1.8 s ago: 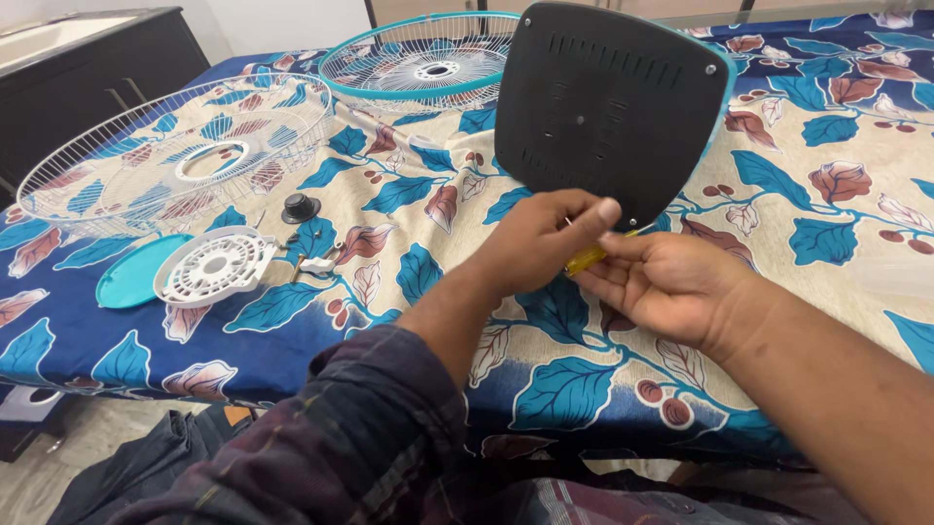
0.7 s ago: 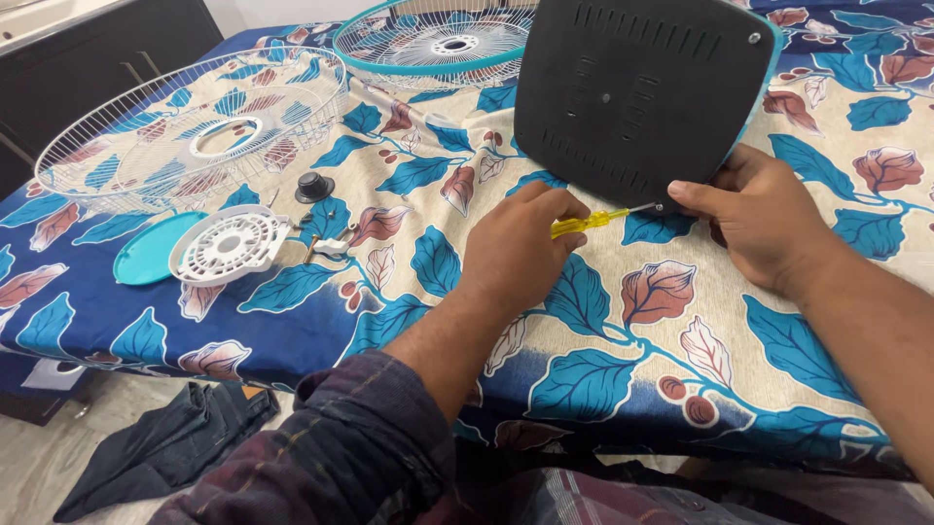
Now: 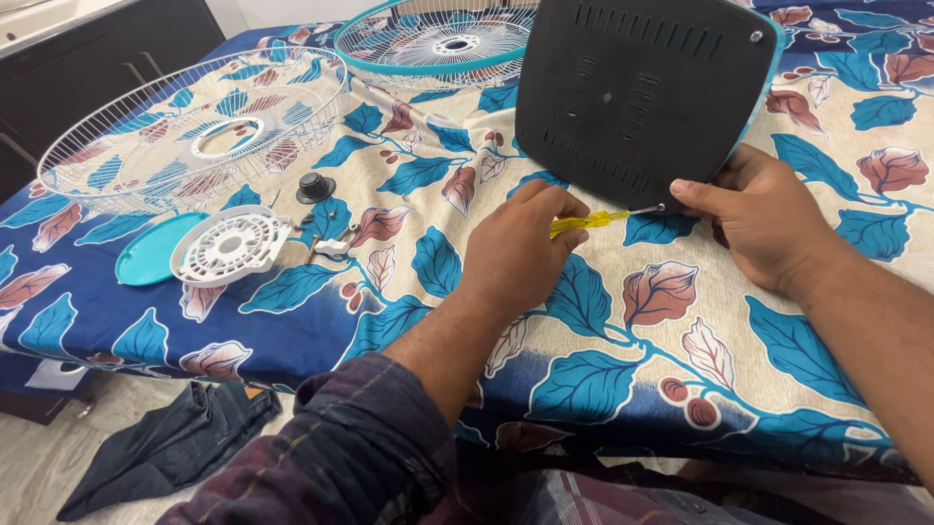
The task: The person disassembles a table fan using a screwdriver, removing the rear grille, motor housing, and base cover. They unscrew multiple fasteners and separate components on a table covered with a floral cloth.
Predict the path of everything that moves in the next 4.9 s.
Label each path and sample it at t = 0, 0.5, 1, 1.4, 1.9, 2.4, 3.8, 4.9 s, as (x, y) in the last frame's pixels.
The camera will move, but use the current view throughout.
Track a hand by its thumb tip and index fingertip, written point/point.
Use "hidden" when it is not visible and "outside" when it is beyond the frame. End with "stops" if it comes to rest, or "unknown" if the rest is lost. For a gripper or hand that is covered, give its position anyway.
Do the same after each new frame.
yellow screwdriver: (594, 220) (595, 222) (604, 229) (615, 231) (624, 235) (626, 235) (627, 231) (622, 217)
left hand: (585, 235)/(579, 218) (588, 234)/(581, 216) (603, 238)/(588, 234) (615, 222)/(591, 231) (630, 245)/(606, 237) (638, 246)/(600, 241) (635, 223)/(621, 228) (626, 216)/(610, 221)
right hand: (681, 187)/(680, 164) (695, 171)/(680, 165) (698, 179)/(684, 163) (695, 172)/(684, 170) stops

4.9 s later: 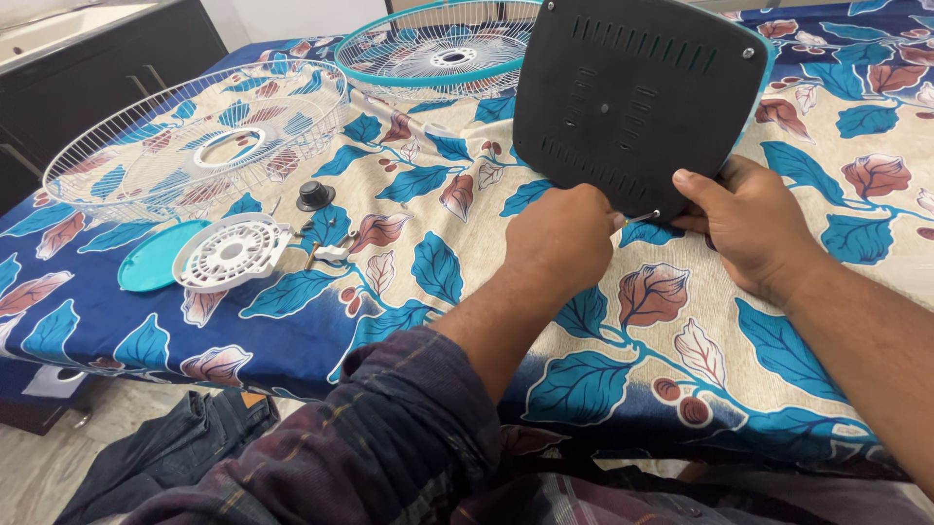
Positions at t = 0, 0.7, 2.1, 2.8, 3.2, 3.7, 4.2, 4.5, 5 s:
yellow screwdriver: (616, 223) (626, 231) (647, 204) (460, 173) (373, 193) (385, 196) (378, 197) (371, 185) (388, 196)
small silver screw: (657, 213) (655, 218) (706, 214) hidden hidden hidden hidden hidden hidden
left hand: (619, 222)/(604, 226) (656, 247)/(622, 219) (663, 203)/(643, 208) (480, 179)/(462, 171) (375, 198)/(369, 190) (392, 215)/(381, 199) (381, 215)/(377, 190) (380, 198)/(370, 176) (397, 193)/(382, 194)
right hand: (684, 176)/(675, 172) (686, 179)/(678, 177) (731, 147)/(698, 167) (577, 268)/(585, 256) (417, 291)/(415, 269) (428, 230)/(426, 208) (417, 233)/(396, 209) (430, 206)/(428, 195) (450, 199)/(456, 176)

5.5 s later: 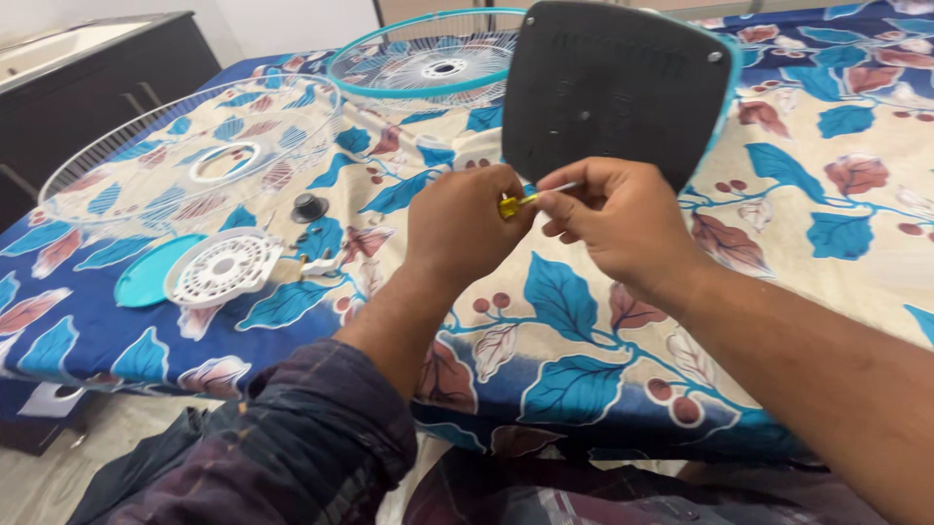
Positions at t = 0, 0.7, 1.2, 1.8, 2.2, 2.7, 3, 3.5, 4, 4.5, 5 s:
yellow screwdriver: (522, 201) (630, 94) (632, 87) (655, 85) (671, 102) (677, 107) (668, 105) (670, 102) (692, 100) (727, 96) (691, 116)
table fan body with black base: (614, 111) (614, 111) (619, 107) (626, 104) (628, 104) (638, 108) stops
small silver screw: (714, 57) (714, 57) (714, 57) (722, 58) (730, 64) (735, 60) (738, 58) (752, 61) (750, 53) (736, 41) (745, 55)
left hand: (539, 209)/(516, 203) (606, 110)/(593, 91) (607, 102)/(595, 85) (643, 92)/(629, 85) (661, 93)/(625, 142) (645, 105)/(660, 156) (655, 81)/(659, 148) (664, 123)/(646, 84) (692, 103)/(653, 137) (743, 145)/(746, 106) (718, 122)/(690, 102)
right hand: (544, 197)/(542, 196) (728, 91)/(760, 40) (718, 87)/(731, 43) (722, 89)/(732, 44) (730, 99)/(742, 58) (706, 106)/(721, 107) (690, 88)/(657, 110) (703, 81)/(687, 102) (722, 76)/(689, 79) (747, 41)/(709, 64) (761, 75)/(775, 87)

